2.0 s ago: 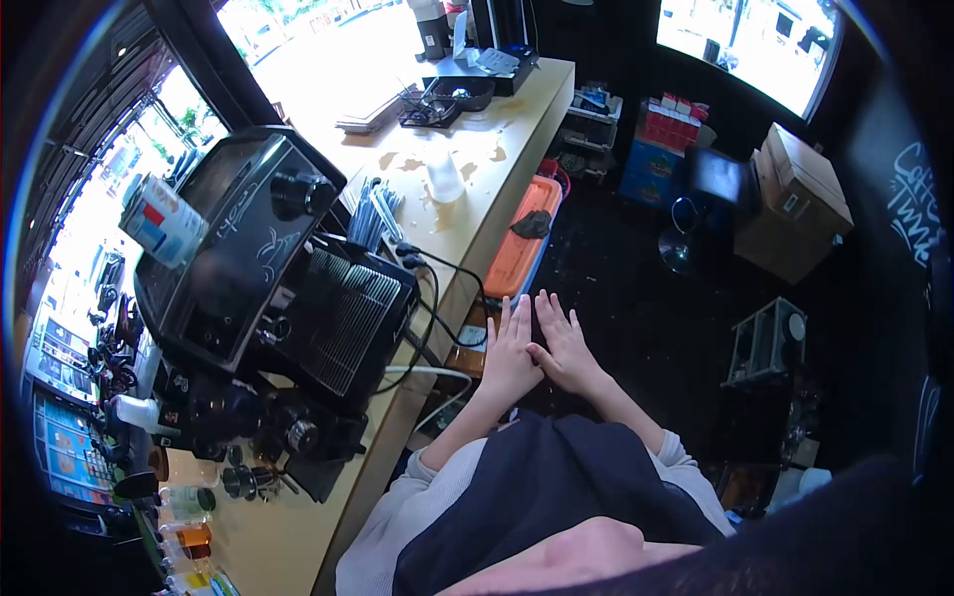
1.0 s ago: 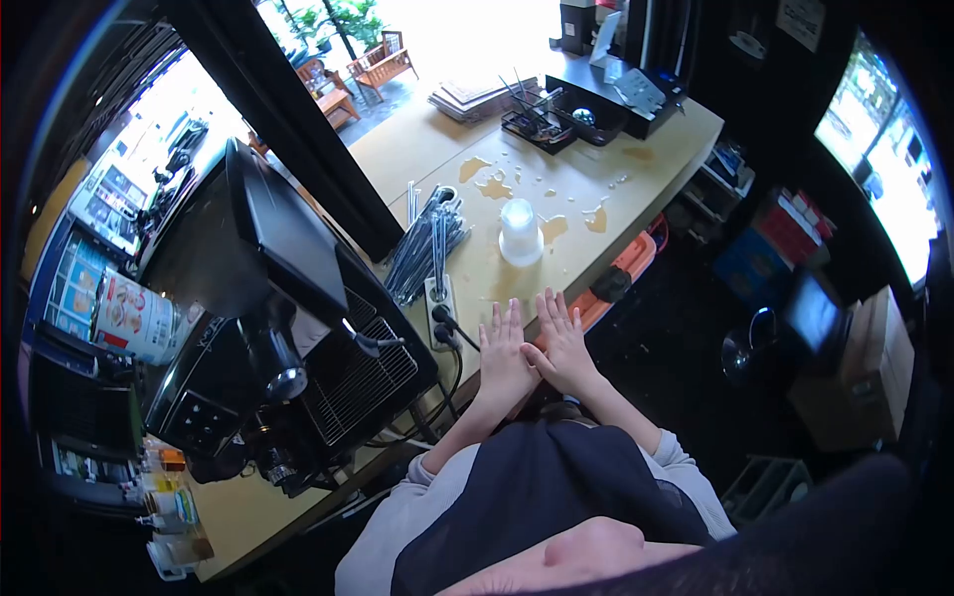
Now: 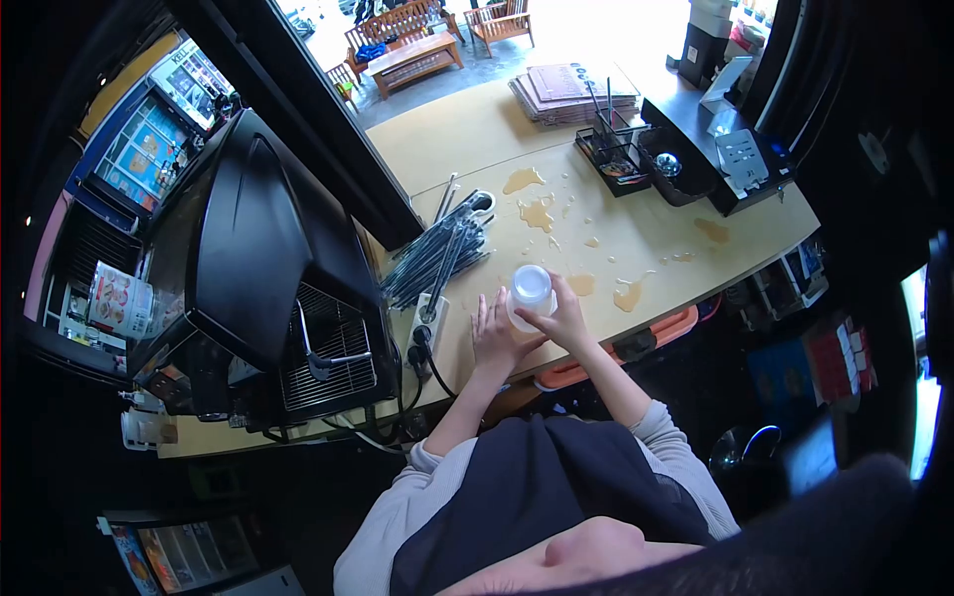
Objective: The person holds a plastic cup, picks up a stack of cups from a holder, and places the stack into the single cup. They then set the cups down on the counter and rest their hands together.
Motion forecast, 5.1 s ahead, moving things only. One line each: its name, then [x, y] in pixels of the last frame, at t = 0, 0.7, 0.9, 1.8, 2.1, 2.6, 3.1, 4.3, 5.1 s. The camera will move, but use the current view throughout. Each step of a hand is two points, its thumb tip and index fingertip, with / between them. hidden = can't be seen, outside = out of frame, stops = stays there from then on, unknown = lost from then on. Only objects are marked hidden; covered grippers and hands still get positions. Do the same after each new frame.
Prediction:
clear plastic cup: [531, 291] [539, 291] [542, 278] [566, 339] [538, 365] [457, 457] [366, 573] [240, 540] [195, 515]
left hand: [547, 336]/[500, 286] [549, 334]/[508, 290] [551, 332]/[507, 290] [555, 345]/[509, 292] [549, 364]/[503, 314] [478, 454]/[432, 421] [394, 561]/[351, 549] [262, 536]/[245, 536] [209, 517]/[197, 511]
right hand: [517, 306]/[538, 265] [527, 305]/[543, 263] [531, 295]/[547, 253] [550, 359]/[578, 308] [524, 385]/[541, 332] [446, 479]/[452, 429] [375, 587]/[347, 556] [251, 553]/[224, 527] [201, 529]/[185, 503]

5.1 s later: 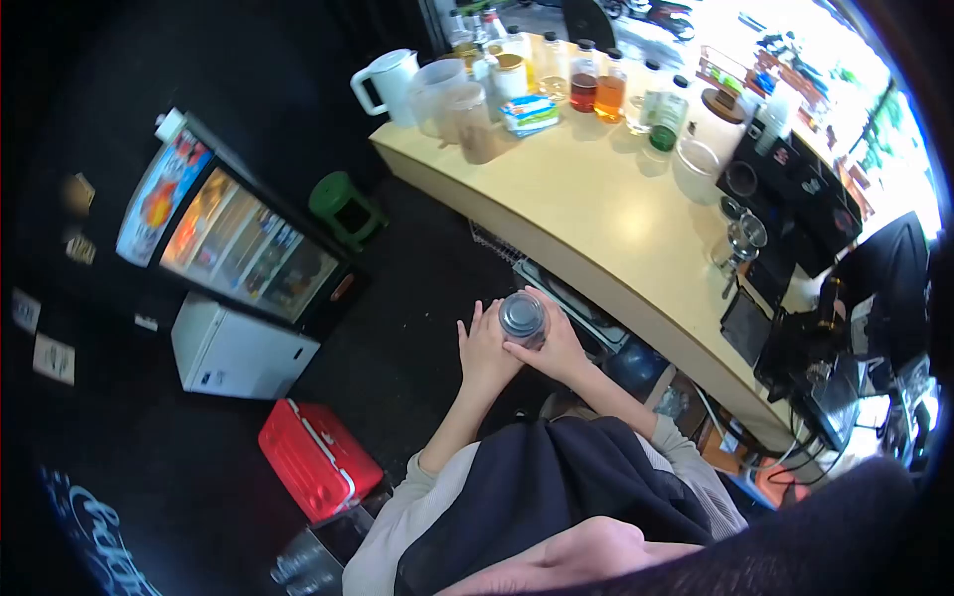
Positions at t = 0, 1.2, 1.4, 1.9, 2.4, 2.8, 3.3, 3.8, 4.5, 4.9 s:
clear plastic cup: [522, 317] [672, 195] [693, 198] [713, 190] [738, 147] [792, 94] [788, 91] [786, 103] stops
left hand: [533, 339]/[499, 301] [660, 224]/[653, 182] [678, 223]/[677, 184] [697, 219]/[699, 180] [707, 194]/[703, 151] [704, 185]/[696, 153] unknown
right hand: [508, 347]/[529, 284] [651, 199]/[691, 193] [671, 199]/[715, 199] [690, 191]/[739, 193] [720, 149]/[769, 146] [773, 92]/[817, 99] [773, 88]/[812, 95] [765, 103]/[809, 113] [644, 197]/[662, 180] [608, 223]/[638, 209]

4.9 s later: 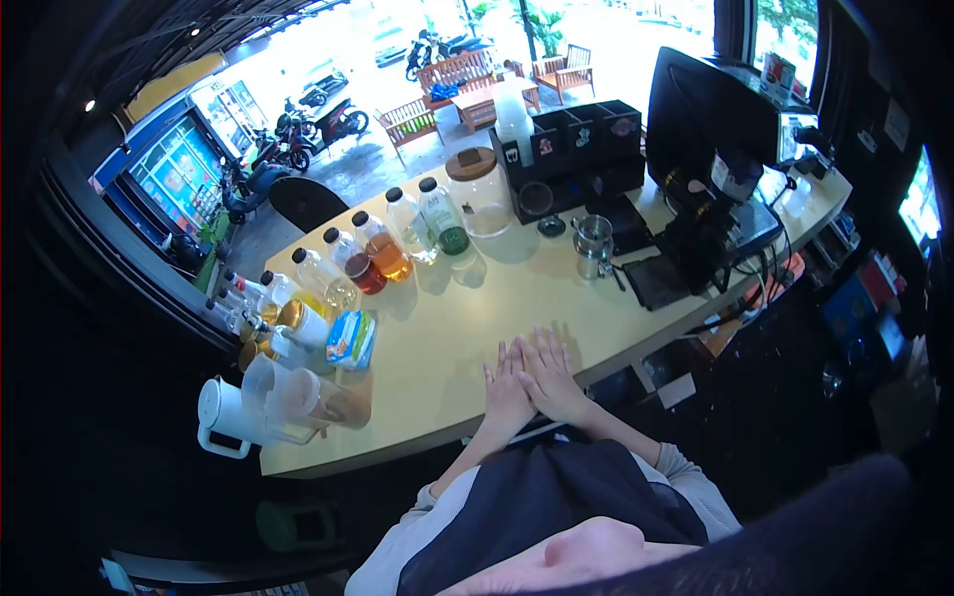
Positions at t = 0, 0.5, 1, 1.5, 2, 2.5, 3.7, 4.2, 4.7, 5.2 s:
left hand: [538, 380]/[518, 337] [574, 445]/[559, 402] [656, 470]/[664, 418] [770, 444]/[788, 406] [812, 442]/[827, 405] [833, 402]/[842, 367] [823, 261]/[814, 233] [814, 214]/[801, 188] [799, 213]/[784, 192] [802, 217]/[785, 196]
right hand: [521, 372]/[524, 333] [553, 444]/[567, 403] [641, 459]/[670, 420] [778, 437]/[799, 411] [821, 429]/[831, 407] [839, 388]/[846, 371] [825, 247]/[824, 229] [814, 201]/[817, 183] [800, 189]/[798, 177] [804, 185]/[801, 175]

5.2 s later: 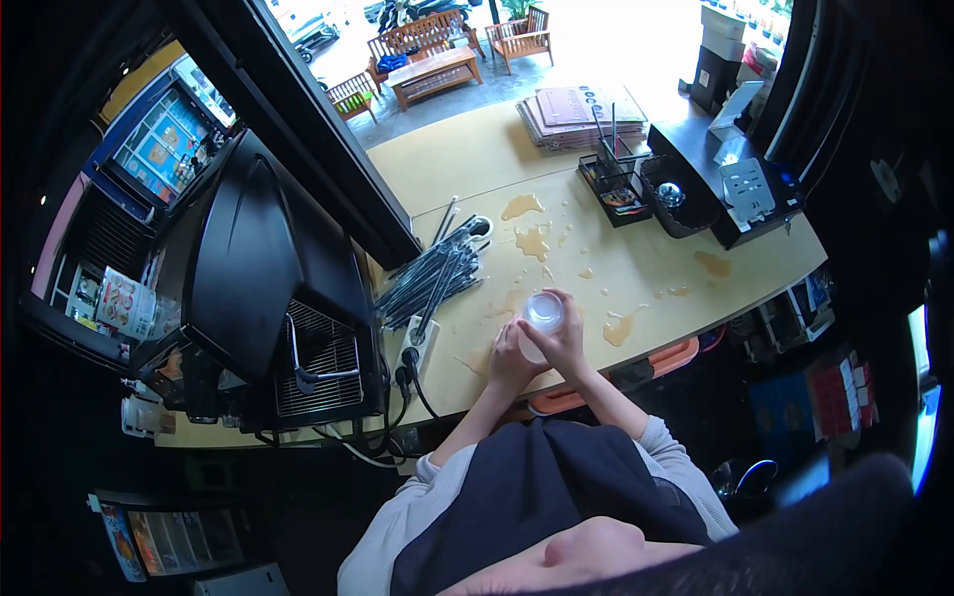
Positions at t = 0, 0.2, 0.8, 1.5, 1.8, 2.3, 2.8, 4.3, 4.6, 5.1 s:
clear plastic cup: [541, 317] [530, 320] [527, 319] [534, 306] [527, 334] [505, 385] [448, 466] [251, 547] [230, 521] [213, 471]
left hand: [554, 358]/[520, 313] [549, 358]/[513, 311] [550, 353]/[498, 305] [548, 351]/[497, 304] [538, 346]/[499, 307] [516, 390]/[479, 348] [464, 490]/[424, 454] [263, 553]/[245, 549] [241, 529]/[225, 524] [217, 482]/[205, 474]
right hand: [518, 321]/[544, 287] [510, 330]/[535, 286] [509, 339]/[533, 294] [508, 325]/[536, 278] [502, 347]/[532, 295] [481, 406]/[502, 357] [421, 504]/[432, 461] [249, 565]/[225, 539] [226, 538]/[205, 512] [203, 489]/[192, 461]

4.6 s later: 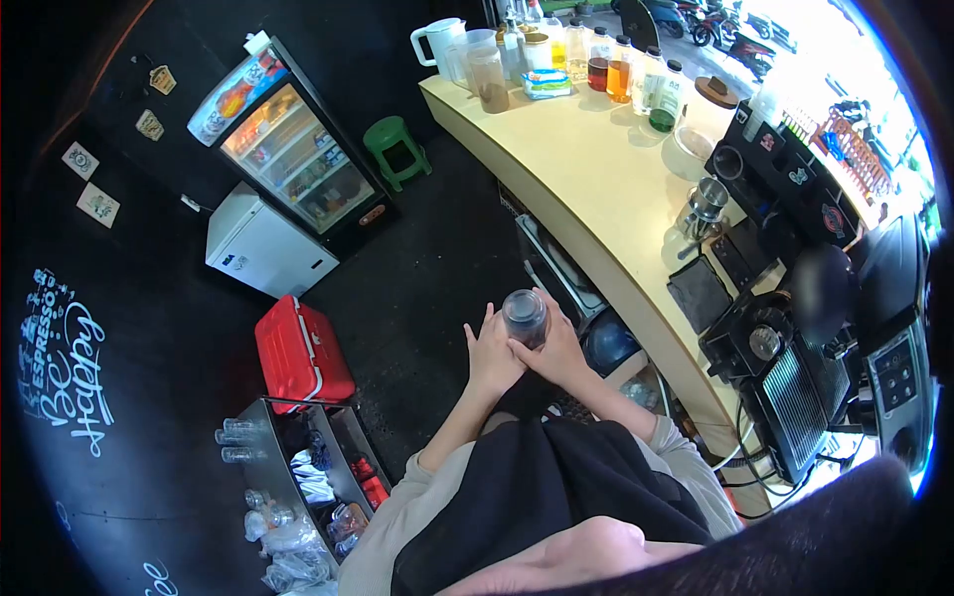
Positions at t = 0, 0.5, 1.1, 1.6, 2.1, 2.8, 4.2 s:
clear plastic cup: [525, 316] [565, 230] [606, 180] [675, 144] [772, 76] [778, 89] [776, 93]
left hand: [532, 345]/[508, 306] [566, 262]/[549, 225] [600, 205]/[601, 167] [654, 176]/[655, 140] [679, 181]/[677, 157] [674, 188]/[671, 169] [612, 242]/[632, 227]
right hand: [513, 341]/[540, 284] [547, 245]/[584, 211] [585, 182]/[636, 172] [658, 143]/[709, 139] [757, 75]/[801, 76] [759, 90]/[801, 89] unknown

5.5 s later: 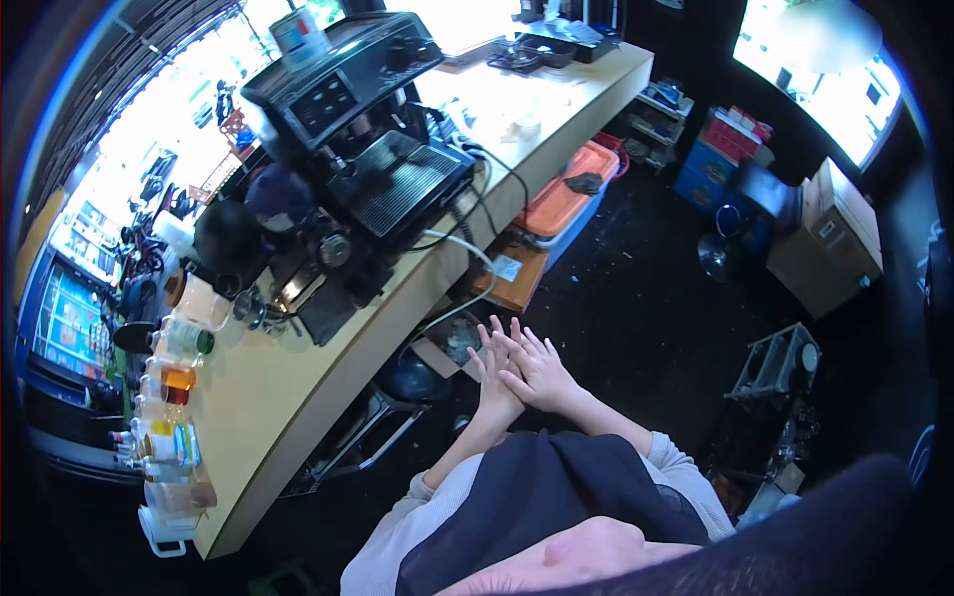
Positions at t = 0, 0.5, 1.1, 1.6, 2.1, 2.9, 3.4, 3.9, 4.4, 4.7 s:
clear plastic cup: [520, 119] [520, 119] [520, 119] [520, 119] [513, 126] [516, 132] [518, 122] [521, 112] [523, 103] [539, 92]
left hand: [535, 361]/[512, 318] [588, 309]/[585, 267] [563, 183]/[556, 149] [541, 130]/[519, 108] [540, 119]/[505, 100] [542, 118]/[507, 108] [543, 119]/[507, 112] [544, 114]/[506, 105] [543, 124]/[503, 117] [548, 107]/[503, 95]
right hand: [499, 374]/[498, 330] [567, 295]/[575, 265] [541, 163]/[547, 149] [527, 110]/[521, 94] [521, 95]/[521, 72] [524, 84]/[522, 69] [525, 85]/[521, 68] unknown

